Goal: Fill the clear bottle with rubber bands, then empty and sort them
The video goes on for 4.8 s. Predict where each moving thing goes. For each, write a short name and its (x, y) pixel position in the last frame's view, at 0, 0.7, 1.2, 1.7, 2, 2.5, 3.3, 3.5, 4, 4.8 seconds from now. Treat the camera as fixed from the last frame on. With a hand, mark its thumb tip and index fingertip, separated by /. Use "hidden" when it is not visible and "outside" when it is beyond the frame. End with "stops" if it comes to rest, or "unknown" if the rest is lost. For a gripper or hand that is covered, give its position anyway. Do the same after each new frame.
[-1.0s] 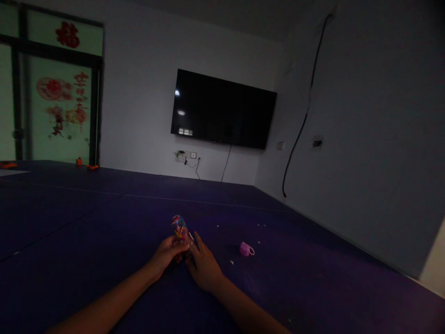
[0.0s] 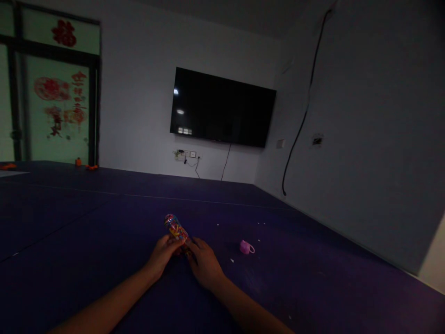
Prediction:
right hand: (190, 257)/(184, 242) (199, 240)/(194, 261) (201, 240)/(194, 256) (202, 238)/(194, 247) (191, 251)/(187, 237) (198, 251)/(187, 242) (189, 259)/(184, 236) (188, 258)/(184, 237) (193, 255)/(182, 241) (192, 253)/(185, 259)

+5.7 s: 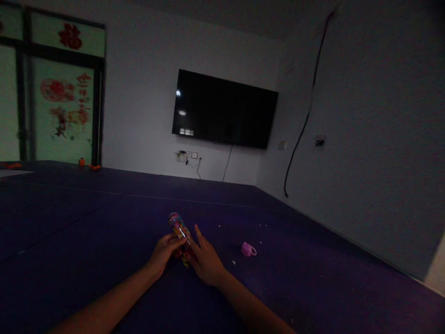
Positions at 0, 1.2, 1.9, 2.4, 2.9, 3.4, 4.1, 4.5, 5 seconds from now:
bunch of colorful rubber bands: (182, 238) (181, 240) (178, 240) (180, 240) (184, 239) (180, 242) (180, 242) (184, 249) (183, 248)
left hand: (186, 238)/(185, 238) (185, 235)/(184, 240) (180, 231)/(179, 238) (182, 231)/(181, 241) (192, 241)/(190, 243) (186, 235)/(184, 240) stops
right hand: (190, 259)/(185, 234) (187, 258)/(184, 241) (190, 255)/(185, 248) (187, 262)/(182, 239) (183, 264)/(183, 237) (185, 263)/(183, 240) (188, 255)/(185, 256) (198, 244)/(193, 239) (194, 247)/(189, 236)

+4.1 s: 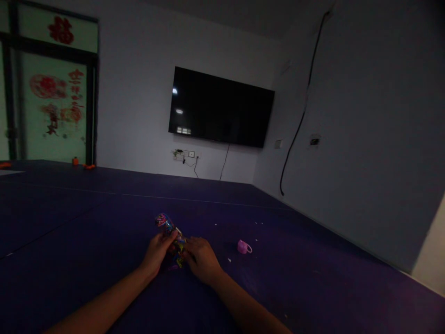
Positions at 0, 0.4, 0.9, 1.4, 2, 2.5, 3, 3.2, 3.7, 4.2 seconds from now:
left hand: (178, 233)/(176, 236) (178, 232)/(176, 234) (179, 233)/(177, 234) (176, 230)/(176, 237) (187, 239)/(187, 236) (180, 233)/(178, 236) (177, 230)/(175, 236) (176, 229)/(174, 234) (182, 234)/(181, 235) (184, 235)/(181, 238)
right hand: (184, 254)/(181, 255) (194, 243)/(189, 238) (189, 246)/(185, 235) (186, 255)/(180, 239) (177, 265)/(180, 235) (180, 261)/(179, 239) (183, 258)/(179, 246) (185, 254)/(181, 244) (181, 262)/(179, 236) (180, 265)/(179, 237)

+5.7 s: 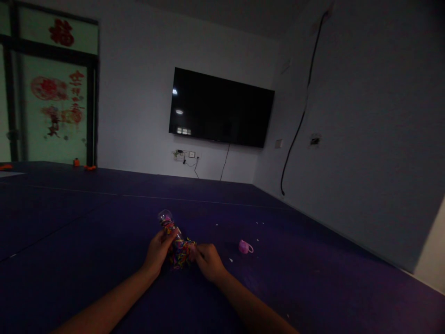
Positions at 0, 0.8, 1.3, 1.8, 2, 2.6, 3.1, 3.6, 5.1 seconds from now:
left hand: (179, 231)/(177, 234) (182, 233)/(180, 236) (187, 239)/(186, 237) (179, 233)/(176, 232) (177, 231)/(174, 231) (183, 236)/(180, 230) (179, 231)/(178, 234) (181, 233)/(182, 233) (177, 231)/(175, 231)
right hand: (192, 246)/(190, 264) (178, 266)/(180, 237) (175, 269)/(179, 237) (180, 264)/(178, 244) (180, 264)/(179, 244) (185, 256)/(196, 270) (184, 259)/(181, 250) (177, 269)/(180, 234) (182, 259)/(178, 256)

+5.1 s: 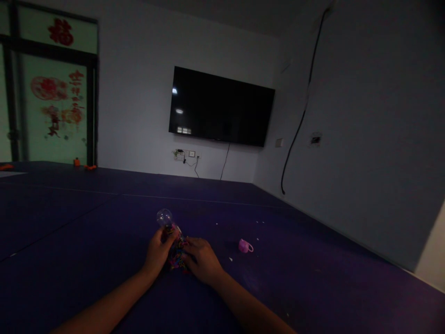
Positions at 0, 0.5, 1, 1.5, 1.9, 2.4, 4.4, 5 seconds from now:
clear plastic bottle: (170, 227) (168, 226) (171, 224) (177, 229) (180, 230) (168, 226) (155, 224) (165, 223)
left hand: (178, 230)/(175, 230) (180, 231)/(173, 226) (179, 231)/(175, 228) (181, 234)/(182, 233) (186, 239)/(185, 236) (176, 230)/(174, 230) (161, 224)/(161, 230) (169, 226)/(170, 229)
right hand: (183, 258)/(179, 255) (188, 252)/(183, 250) (184, 259)/(178, 242) (178, 269)/(180, 234) (180, 268)/(180, 235) (180, 264)/(178, 246) (195, 246)/(188, 260) (196, 242)/(196, 230)

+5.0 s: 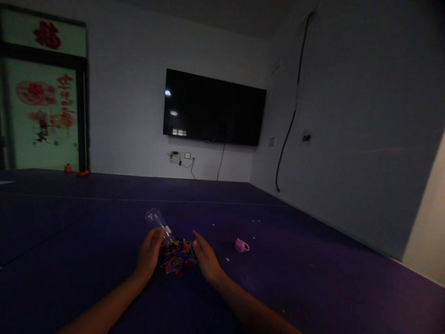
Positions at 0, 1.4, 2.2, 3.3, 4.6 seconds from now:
clear plastic bottle: (160, 226) (231, 228) stops
bunch of colorful rubber bands: (177, 256) (187, 256) (184, 254) (178, 249) (176, 248)
left hand: (164, 229)/(165, 232) (190, 267)/(192, 249) (173, 246)/(178, 247) (174, 267)/(175, 275) (147, 232)/(155, 238)
right hand: (192, 245)/(192, 232) (231, 220)/(234, 209) (201, 244)/(191, 239) (184, 275)/(168, 279) (203, 249)/(197, 254)

